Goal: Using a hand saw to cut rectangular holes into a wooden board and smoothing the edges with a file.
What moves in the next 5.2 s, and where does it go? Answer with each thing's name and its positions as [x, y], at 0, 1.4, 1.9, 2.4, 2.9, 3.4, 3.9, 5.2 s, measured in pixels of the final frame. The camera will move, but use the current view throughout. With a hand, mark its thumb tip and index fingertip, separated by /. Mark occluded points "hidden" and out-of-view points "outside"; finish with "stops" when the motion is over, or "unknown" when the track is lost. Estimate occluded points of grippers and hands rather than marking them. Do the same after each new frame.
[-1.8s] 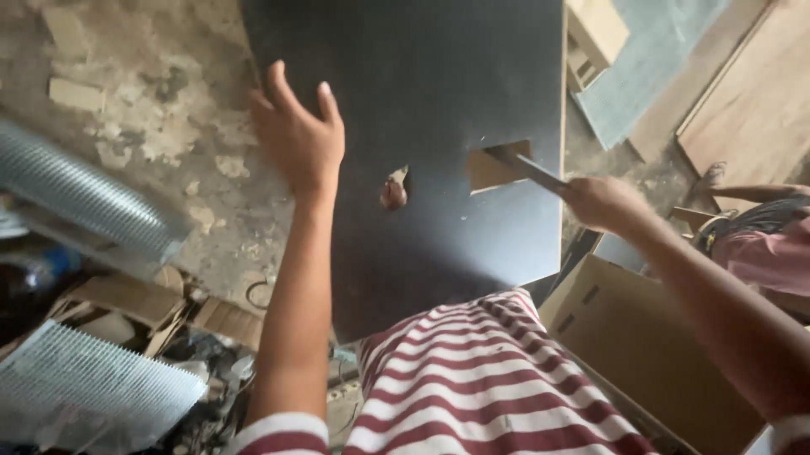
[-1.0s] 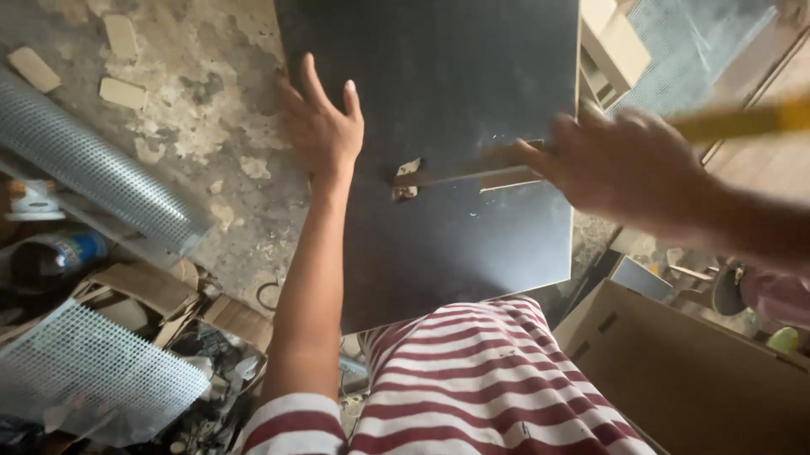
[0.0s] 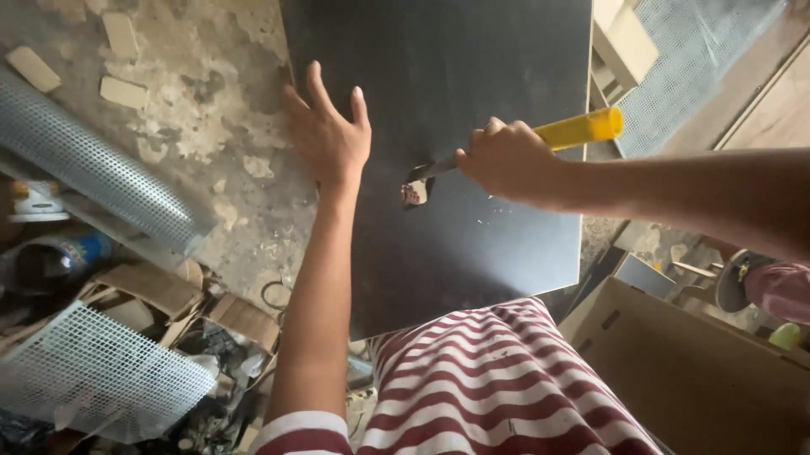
flat metal file with yellow handle: [481, 154] [470, 179] [471, 184] [506, 213] [542, 234] [589, 237] [578, 230] [587, 225]
left hand: [354, 88]/[314, 66] [356, 79]/[316, 56] [355, 83]/[316, 59] [350, 82]/[313, 60] [394, 211]/[389, 193] [445, 178]/[415, 172] [440, 166]/[434, 165] [422, 181]/[418, 176]
right hand: [485, 161]/[485, 163] [467, 179]/[468, 181] [465, 186]/[465, 176] [521, 222]/[508, 216] [559, 251]/[561, 240] [605, 262]/[601, 257] [590, 257]/[587, 252] [594, 253]/[591, 249]

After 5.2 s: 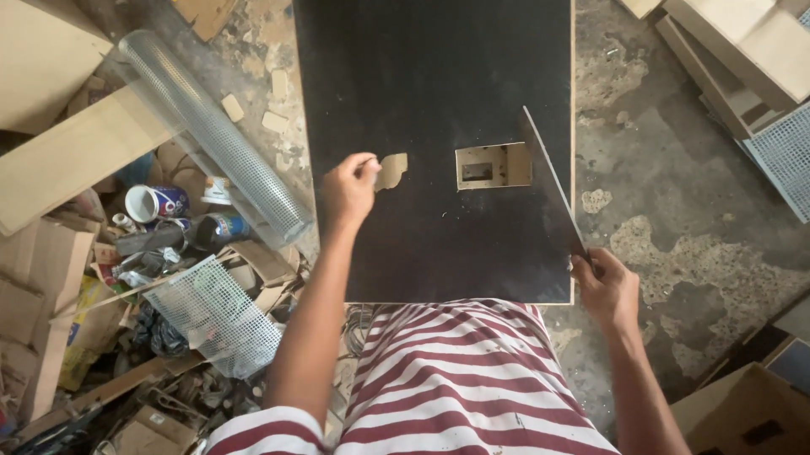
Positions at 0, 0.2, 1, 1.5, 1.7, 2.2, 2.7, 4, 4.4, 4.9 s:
flat metal file with yellow handle: [571, 227] [560, 233] [445, 161] [423, 186] [434, 188] [445, 207] [413, 206] [368, 176] [376, 190] [351, 187]
left hand: [372, 161]/[372, 158] [292, 197]/[293, 190] [334, 104]/[309, 78] [331, 95]/[301, 67] [332, 95]/[300, 68] [333, 94]/[301, 66] [327, 96]/[301, 71] [330, 100]/[311, 72] [325, 101]/[310, 76] [335, 128]/[347, 113]
right hand: [576, 259]/[578, 256] [565, 261]/[565, 262] [457, 180]/[451, 153] [415, 180]/[426, 187] [430, 187]/[443, 192] [445, 207]/[454, 214] [405, 205]/[411, 220] [363, 166]/[365, 175] [367, 172]/[367, 173] [342, 178]/[350, 185]

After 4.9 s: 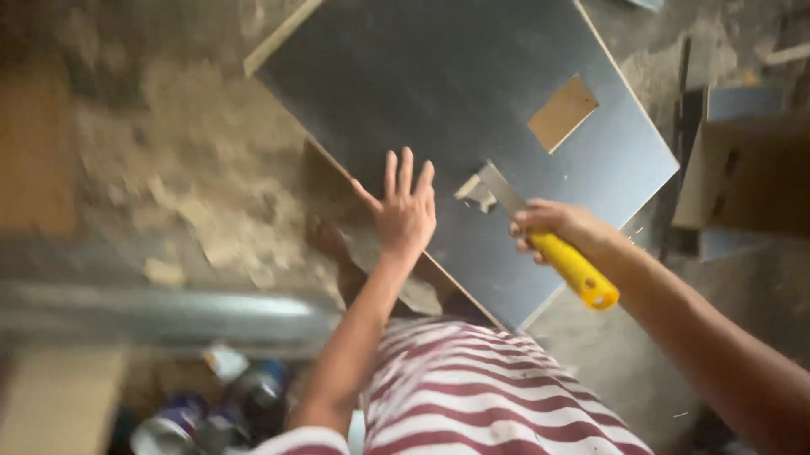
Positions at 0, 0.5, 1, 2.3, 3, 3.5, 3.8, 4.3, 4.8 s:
flat metal file with yellow handle: [526, 220] [467, 225] [462, 235] [446, 210] [439, 222] [442, 217] [429, 234] [446, 239] [441, 231]
left hand: [428, 189]/[432, 168] [413, 158]/[418, 132] [410, 161]/[416, 137] [410, 163]/[435, 140] stops
right hand: [514, 218]/[514, 220] [449, 225]/[454, 219] [457, 223]/[466, 219] [451, 204]/[452, 204] [447, 219]/[448, 212] [452, 207]/[451, 208] [441, 219]/[438, 218] [459, 230]/[453, 228] [452, 226]/[443, 225]

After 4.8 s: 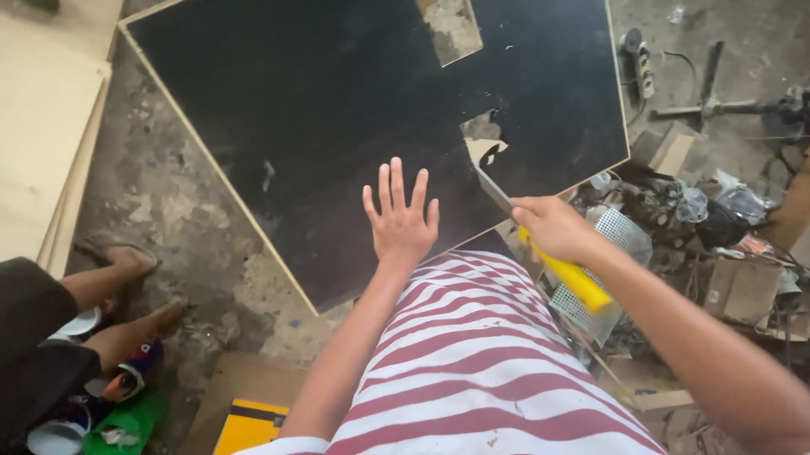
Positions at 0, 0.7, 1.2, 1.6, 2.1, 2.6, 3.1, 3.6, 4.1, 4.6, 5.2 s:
flat metal file with yellow handle: [518, 216] [520, 216] [522, 218] [514, 200] [502, 212] [503, 219] [509, 226] [518, 219] [544, 218] [531, 193] [545, 185]
right hand: [521, 211]/[509, 204] [516, 200]/[508, 193] [521, 203]/[512, 195] [515, 202]/[508, 183] [492, 196]/[485, 182] [497, 207]/[491, 192] [505, 222]/[497, 206] [506, 208]/[502, 197] [540, 223]/[544, 212] [523, 195]/[532, 190] [535, 187]/[551, 184]

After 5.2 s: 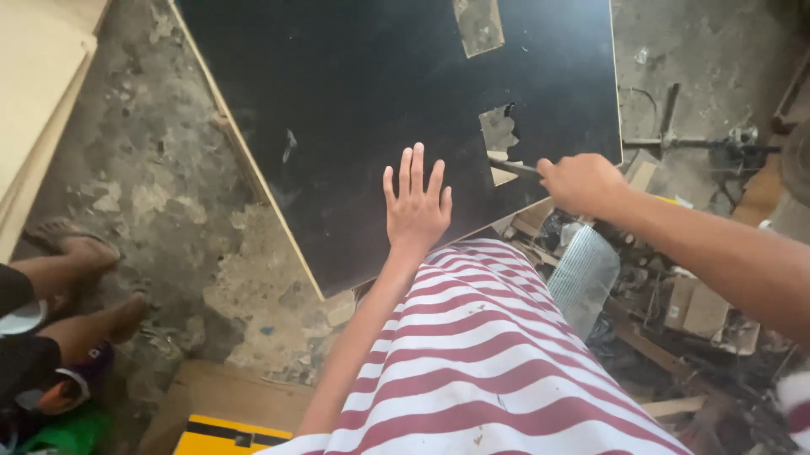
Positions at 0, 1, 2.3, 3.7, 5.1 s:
flat metal file with yellow handle: [554, 178] [561, 174] [582, 103] [583, 103] [566, 150]
left hand: [448, 189]/[440, 163] [446, 183]/[437, 160] [444, 186]/[434, 164] [437, 179]/[420, 160] [436, 176]/[422, 157]
right hand: [546, 179]/[559, 178] [563, 179]/[564, 178] [588, 109]/[580, 104] [588, 107]/[591, 112] [569, 151]/[577, 161]

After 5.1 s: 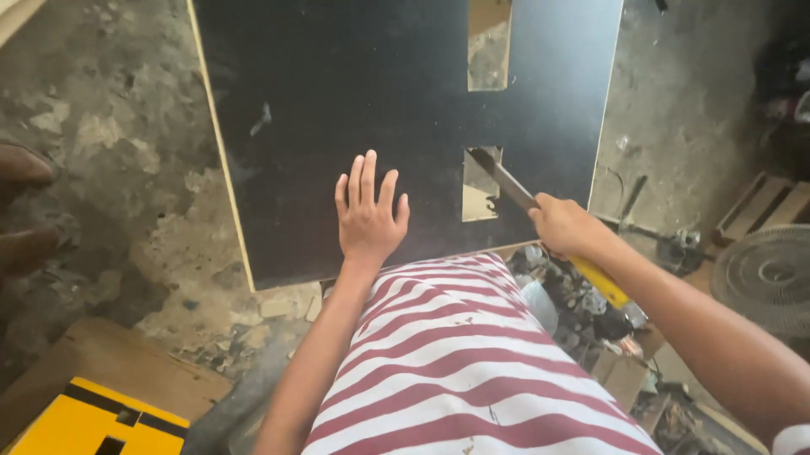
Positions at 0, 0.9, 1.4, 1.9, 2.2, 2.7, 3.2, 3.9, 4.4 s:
flat metal file with yellow handle: [532, 207] [528, 219] [536, 232] [626, 282] [636, 254] [619, 281] [599, 338] [671, 245] [711, 192]
left hand: [403, 197]/[394, 175] [402, 197]/[396, 176] [420, 197]/[406, 152] [509, 177]/[500, 119] [548, 237]/[553, 192] [554, 150]/[556, 102] [546, 215]/[547, 187] [414, 204]/[382, 189] [517, 142]/[488, 158]
right hand: [534, 210]/[539, 221] [526, 226]/[534, 232] [537, 241]/[542, 228] [618, 303]/[613, 305] [626, 268]/[622, 267] [613, 292]/[602, 288] [586, 345]/[583, 351] [661, 252]/[656, 255] [702, 196]/[699, 201]

